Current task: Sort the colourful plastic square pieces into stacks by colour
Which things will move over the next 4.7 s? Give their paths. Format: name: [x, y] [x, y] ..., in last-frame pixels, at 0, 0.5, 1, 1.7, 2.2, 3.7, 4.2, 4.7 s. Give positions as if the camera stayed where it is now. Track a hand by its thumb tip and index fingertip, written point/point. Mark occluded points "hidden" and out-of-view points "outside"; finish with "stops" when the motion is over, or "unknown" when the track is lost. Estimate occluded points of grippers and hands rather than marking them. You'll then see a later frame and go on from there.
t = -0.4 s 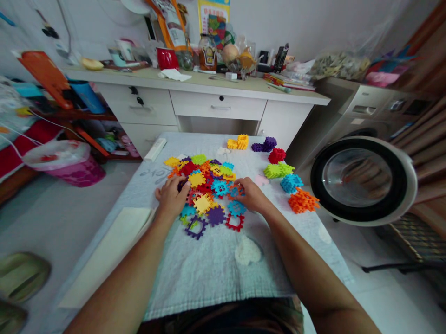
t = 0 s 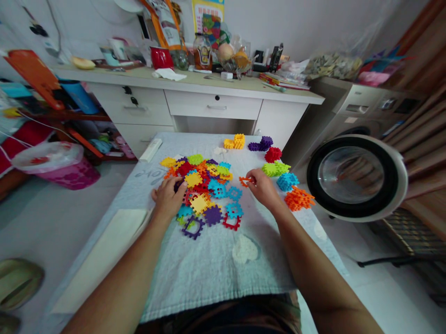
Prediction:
orange square frame piece: [246, 181] [248, 197] [269, 201] [278, 205] hidden hidden hidden hidden
right hand: [249, 183]/[245, 180] [251, 202]/[245, 190] [272, 205]/[265, 199] [286, 202]/[280, 195] [277, 206]/[274, 207] [277, 206]/[278, 205] [278, 207]/[278, 205] [270, 204]/[266, 203]

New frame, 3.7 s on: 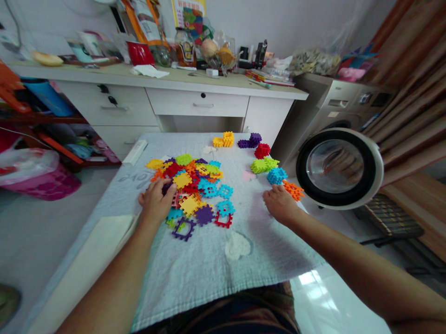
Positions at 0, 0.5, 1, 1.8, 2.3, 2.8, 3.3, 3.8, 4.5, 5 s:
light blue square window piece: [225, 192] [225, 192] [225, 192] [225, 192] [225, 192] [227, 191] [245, 177] [280, 171] hidden hidden
light blue square window piece: [225, 208] [225, 208] [225, 208] [225, 208] [225, 208] [225, 208] [225, 208] [225, 208] [226, 208] [229, 198]
right hand: [268, 201]/[268, 199] [268, 202]/[269, 200] [260, 199]/[257, 199] [266, 204]/[267, 196] [270, 202]/[267, 203] [225, 195]/[230, 187] [247, 183]/[240, 172] [285, 176]/[274, 169] [223, 220]/[218, 203] [228, 206]/[224, 190]

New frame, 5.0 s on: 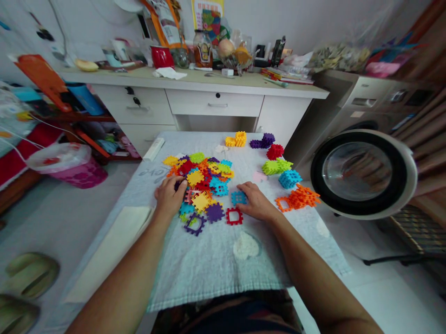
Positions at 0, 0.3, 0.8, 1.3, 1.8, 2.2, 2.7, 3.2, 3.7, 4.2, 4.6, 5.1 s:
light blue square window piece: [239, 198] [239, 198] [260, 185] [267, 184] [269, 184] [271, 182] stops
light blue perforated square piece: [219, 187] [219, 187] [219, 187] [219, 187] [219, 187] [219, 187] [219, 187] [219, 187] [219, 187] [220, 186] [233, 184] [241, 191]
right hand: [238, 205]/[235, 189] [240, 207]/[235, 193] [262, 191]/[257, 178] [259, 197]/[258, 194] [260, 194]/[260, 193] [262, 193]/[260, 196] [258, 192]/[259, 191] [263, 194]/[264, 194] [264, 194]/[265, 194] [224, 195]/[220, 183] [230, 192]/[225, 176] [243, 197]/[239, 188]

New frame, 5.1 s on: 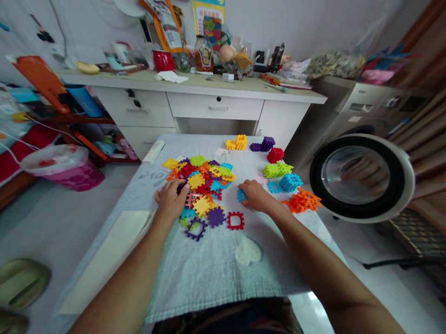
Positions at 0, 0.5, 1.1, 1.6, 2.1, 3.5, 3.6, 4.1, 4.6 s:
light blue perforated square piece: [242, 195] [270, 186] [275, 187] stops
red square frame piece: [236, 221] [236, 221] [236, 221] [240, 209] [244, 193] [261, 158] stops
lime green square piece: hidden hidden [224, 172] [224, 172] [224, 172] [224, 172] [224, 172] [225, 170] [235, 168]
right hand: [244, 201]/[240, 191] [274, 186]/[265, 185] [249, 214]/[244, 200] [242, 215]/[239, 211] [246, 189]/[248, 186] [264, 160]/[260, 159] [264, 161]/[259, 159] [228, 174]/[224, 167] [236, 167]/[232, 164]

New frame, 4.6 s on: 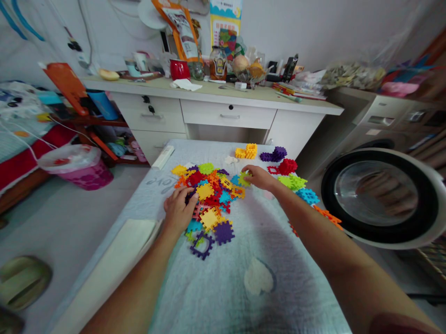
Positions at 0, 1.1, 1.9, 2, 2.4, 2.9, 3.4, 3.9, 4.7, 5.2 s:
lime green square piece: [245, 179] [287, 177] hidden hidden hidden hidden hidden hidden hidden hidden
light blue solid square piece: [236, 180] [236, 180] [236, 180] [236, 180] [237, 180] [250, 183] [253, 184] [286, 198] [289, 199] [289, 199]
yellow square frame piece: [238, 192] [238, 192] [238, 192] [238, 192] [238, 192] [238, 192] [238, 192] [238, 192] [240, 195] [250, 193]
right hand: [246, 178]/[242, 174] [294, 180]/[280, 172] [278, 178]/[266, 169] [261, 182]/[253, 175] [235, 185]/[240, 179] [254, 184]/[250, 181] [254, 189]/[249, 180] [291, 201]/[279, 195] [245, 204]/[244, 190] [255, 193]/[250, 185]

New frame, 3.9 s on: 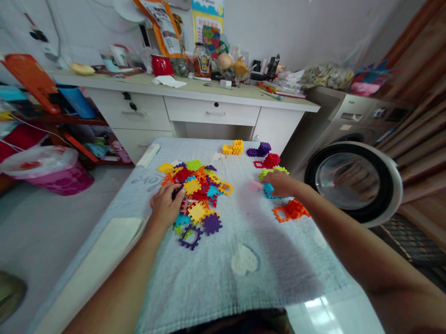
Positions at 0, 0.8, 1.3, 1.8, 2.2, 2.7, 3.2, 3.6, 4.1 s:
yellow square frame piece: [226, 188] [225, 187] [236, 185] [235, 184] [227, 148] [224, 147] [222, 147] hidden hidden
yellow solid square piece: [192, 186] [192, 186] [192, 186] [192, 186] [192, 186] [192, 186] [192, 186] [194, 186] [227, 166]
right hand: [274, 192]/[264, 186] [232, 196]/[230, 184] [241, 186]/[237, 179] [237, 189]/[238, 183] [232, 155]/[226, 146] [229, 148]/[223, 143] [223, 150]/[219, 146] [199, 193]/[193, 177] [230, 172]/[225, 162]

